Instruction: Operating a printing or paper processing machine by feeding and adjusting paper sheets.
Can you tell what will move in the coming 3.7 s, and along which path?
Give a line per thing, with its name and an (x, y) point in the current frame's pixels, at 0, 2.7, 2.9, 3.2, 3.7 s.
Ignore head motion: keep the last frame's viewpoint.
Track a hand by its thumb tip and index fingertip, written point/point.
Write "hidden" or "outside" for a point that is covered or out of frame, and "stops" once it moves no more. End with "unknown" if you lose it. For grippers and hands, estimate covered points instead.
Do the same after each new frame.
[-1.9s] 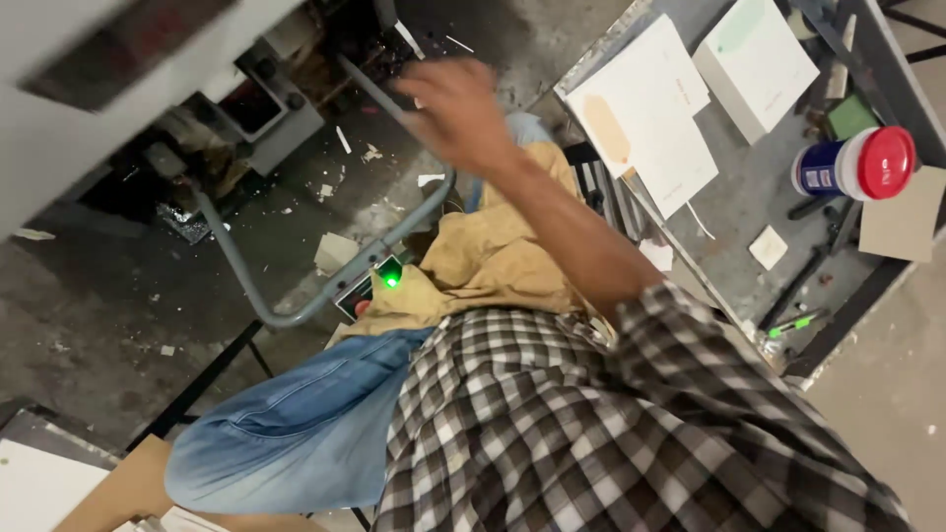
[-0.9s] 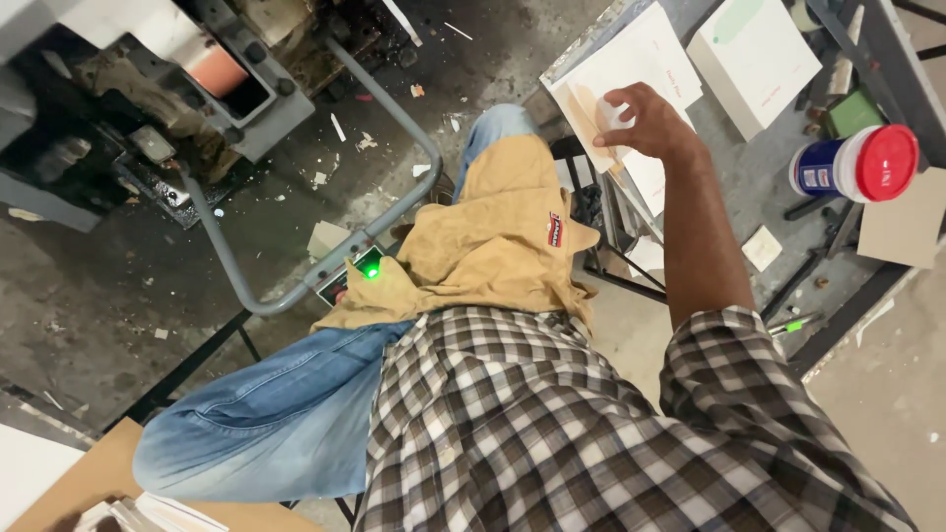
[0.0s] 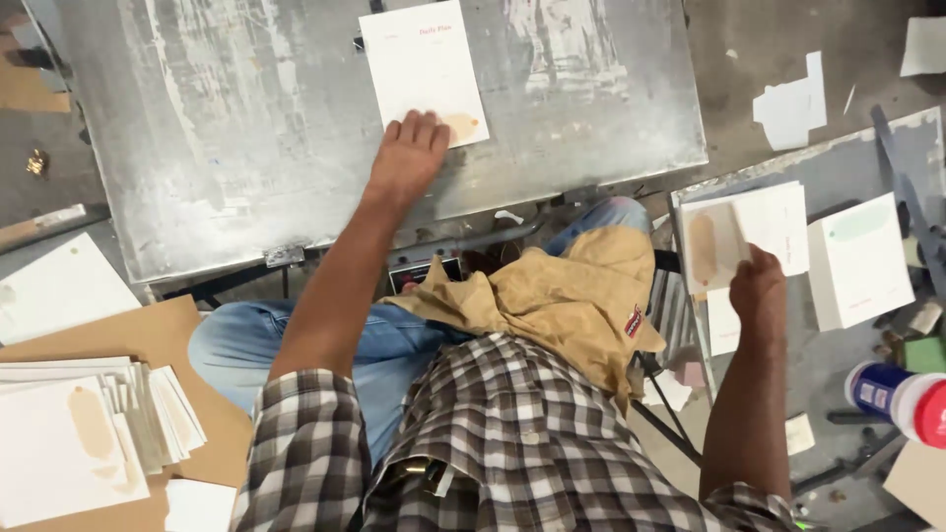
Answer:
white Daily Plan sheet with peach label: (424, 74) hidden hidden (73, 432) (73, 432)
white Daily Plan sheet with peach label: (754, 236) hidden hidden hidden (422, 67)
white Daily Plan sheet with peach label: hidden (766, 227) (758, 222) (756, 217) (738, 232)
right hand: (745, 264)/(738, 248) (708, 262)/(730, 238) (702, 256)/(721, 234) (721, 255)/(724, 234) (771, 250)/(765, 229)

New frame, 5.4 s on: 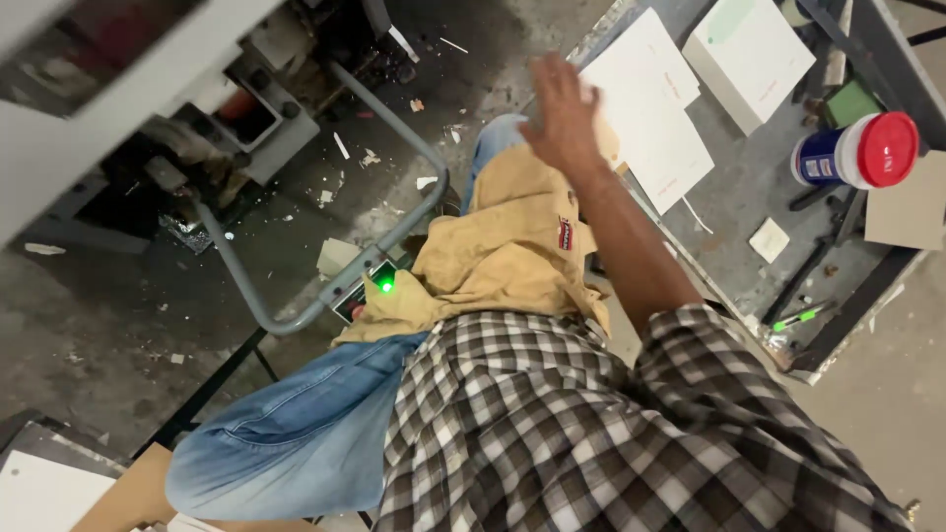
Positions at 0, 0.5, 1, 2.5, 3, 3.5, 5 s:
white Daily Plan sheet with peach label: hidden hidden hidden hidden hidden outside (317, 256)
white Daily Plan sheet with peach label: (639, 77) (636, 89) (637, 97) (636, 71) (637, 76) (634, 73) (615, 80)
right hand: (521, 128)/(538, 60) (599, 145)/(614, 94) (600, 162)/(613, 110) (588, 134)/(604, 108) (593, 137)/(606, 116) (600, 116)/(611, 100) (573, 154)/(595, 116)

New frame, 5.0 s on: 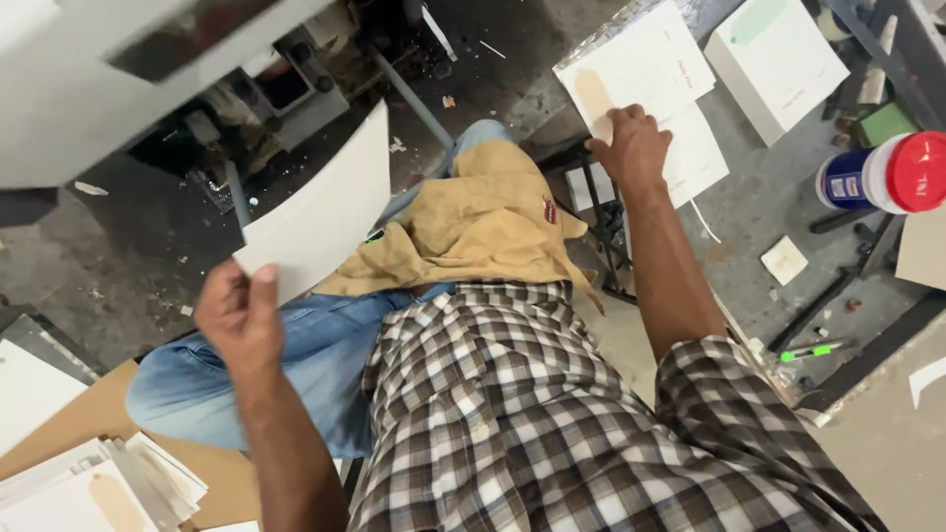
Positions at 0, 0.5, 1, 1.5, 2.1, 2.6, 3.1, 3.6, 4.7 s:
white Daily Plan sheet with peach label: (322, 214) (312, 275) (363, 254) (360, 245) (293, 166) (304, 140) (272, 135) (251, 163) (310, 128)
white Daily Plan sheet with peach label: (639, 74) (636, 79) (479, 101) (359, 232) (289, 150) (303, 137) (271, 132) (251, 163) (308, 125)
left hand: (270, 270)/(260, 259) (239, 327)/(230, 320) (264, 265)/(261, 245) (275, 271)/(271, 250) (210, 216)/(165, 209) (271, 196)/(231, 166) (220, 204)/(193, 196) (237, 210)/(239, 199) (290, 180)/(274, 158)
right hand: (590, 147)/(616, 110) (625, 125)/(627, 112) (517, 156)/(506, 148) (448, 210)/(431, 206) (377, 135)/(376, 121) (359, 132)/(344, 96) (357, 122)/(333, 109) (389, 174)/(336, 140) (343, 134)/(336, 118)

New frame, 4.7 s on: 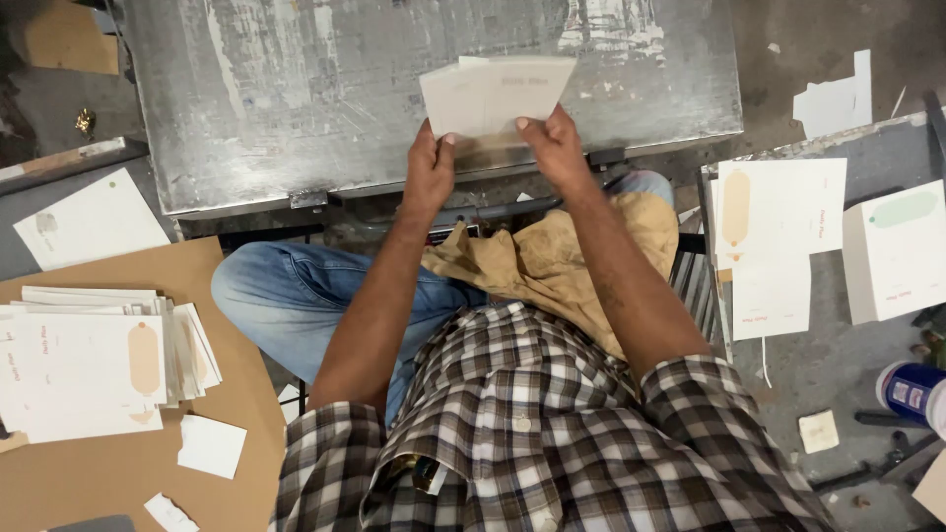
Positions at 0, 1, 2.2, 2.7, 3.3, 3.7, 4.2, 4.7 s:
white Daily Plan sheet with peach label: (495, 100) (486, 64) (479, 37) (478, 41) (481, 35) (479, 30) (484, 46) hidden
white Daily Plan sheet with peach label: (495, 98) (486, 64) (479, 37) (478, 41) (481, 35) (479, 30) (484, 46) hidden
left hand: (452, 135)/(449, 110) (460, 131)/(442, 97) (453, 113)/(433, 80) (467, 225)/(471, 221) (483, 253)/(470, 258) (481, 264)/(478, 264) (482, 271)/(479, 268) (465, 256)/(471, 233)
right hand: (520, 121)/(520, 103) (532, 101)/(535, 89) (529, 78)/(525, 58) (518, 76)/(531, 54) (519, 72)/(524, 32) (522, 64)/(516, 36) (501, 45)/(524, 46) unknown

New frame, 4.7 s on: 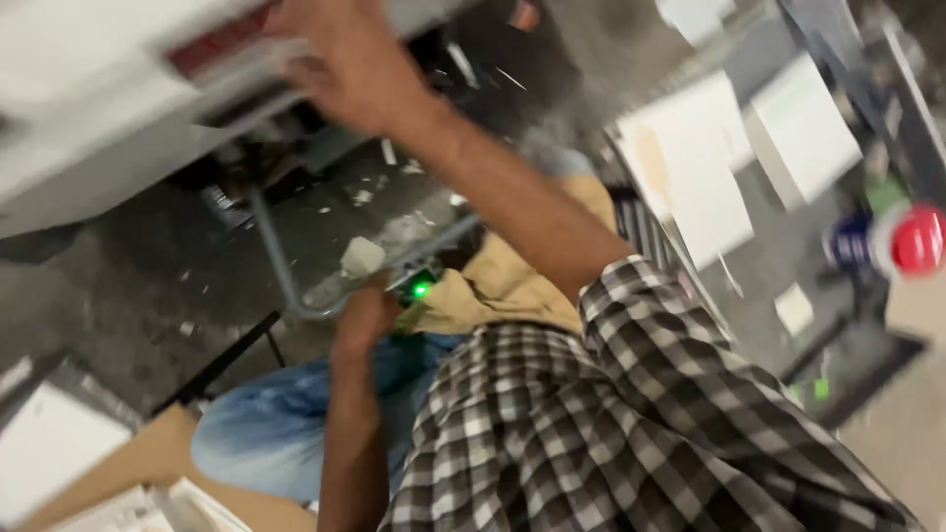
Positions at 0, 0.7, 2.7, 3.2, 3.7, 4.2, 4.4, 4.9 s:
white Daily Plan sheet with peach label: (683, 140) (683, 140) (701, 114) (701, 115) (696, 118) (658, 133) (685, 130) (681, 147)

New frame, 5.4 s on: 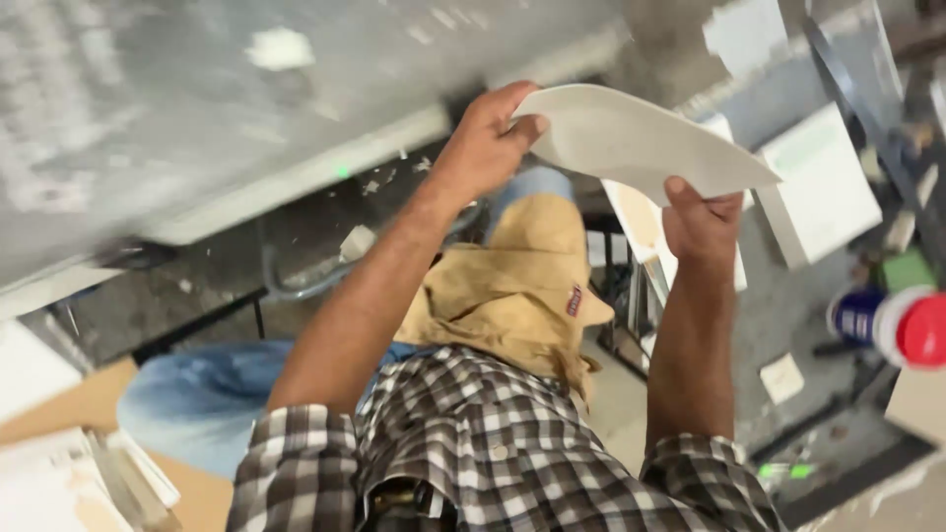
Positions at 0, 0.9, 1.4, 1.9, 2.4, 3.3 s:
white Daily Plan sheet with peach label: (639, 140) (324, 98) (322, 108) hidden hidden hidden
white Daily Plan sheet with peach label: (690, 174) (690, 174) (690, 174) (690, 174) (690, 174) (712, 184)
left hand: (544, 122)/(550, 105) (380, 301)/(376, 276) (385, 307)/(382, 283) (381, 304)/(380, 285) (389, 307)/(390, 290) (341, 264)/(338, 241)
right hand: (669, 183)/(684, 151) (374, 147)/(338, 128) (332, 170)/(332, 113) unknown

